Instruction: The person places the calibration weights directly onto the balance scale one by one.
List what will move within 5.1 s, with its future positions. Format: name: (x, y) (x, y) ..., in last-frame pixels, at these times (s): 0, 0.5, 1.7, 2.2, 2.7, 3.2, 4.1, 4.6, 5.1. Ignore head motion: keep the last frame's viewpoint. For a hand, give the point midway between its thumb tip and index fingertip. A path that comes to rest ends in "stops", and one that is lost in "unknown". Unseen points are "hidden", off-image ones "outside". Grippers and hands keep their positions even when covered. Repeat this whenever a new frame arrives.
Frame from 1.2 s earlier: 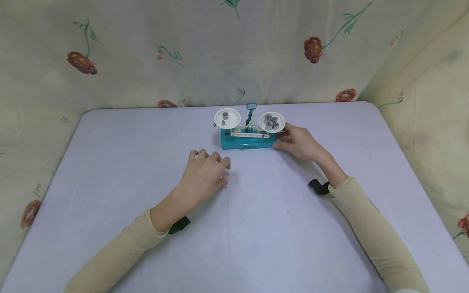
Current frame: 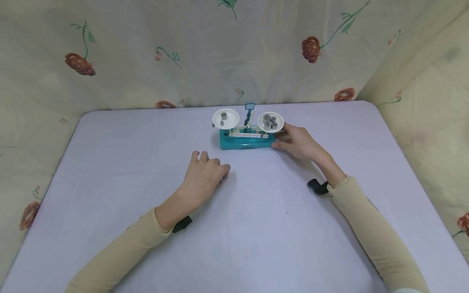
left hand: (227, 175) (228, 174) (233, 152) (232, 145) (231, 128) (234, 121) (239, 121) stops

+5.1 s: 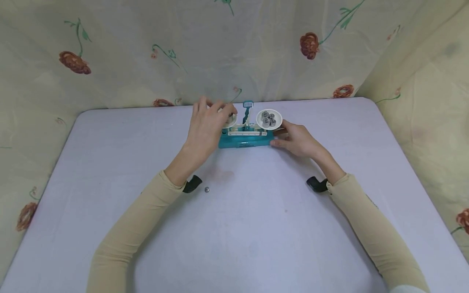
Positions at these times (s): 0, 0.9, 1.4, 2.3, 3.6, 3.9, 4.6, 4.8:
left hand: (237, 119) (238, 125) (242, 139) (235, 160) (218, 176) (216, 170) (216, 166) (215, 166)

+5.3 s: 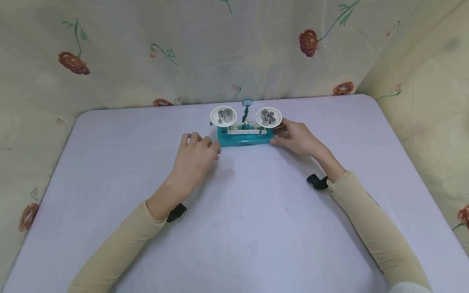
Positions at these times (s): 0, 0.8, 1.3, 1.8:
left hand: (222, 155) (229, 130) (232, 122) (234, 123)

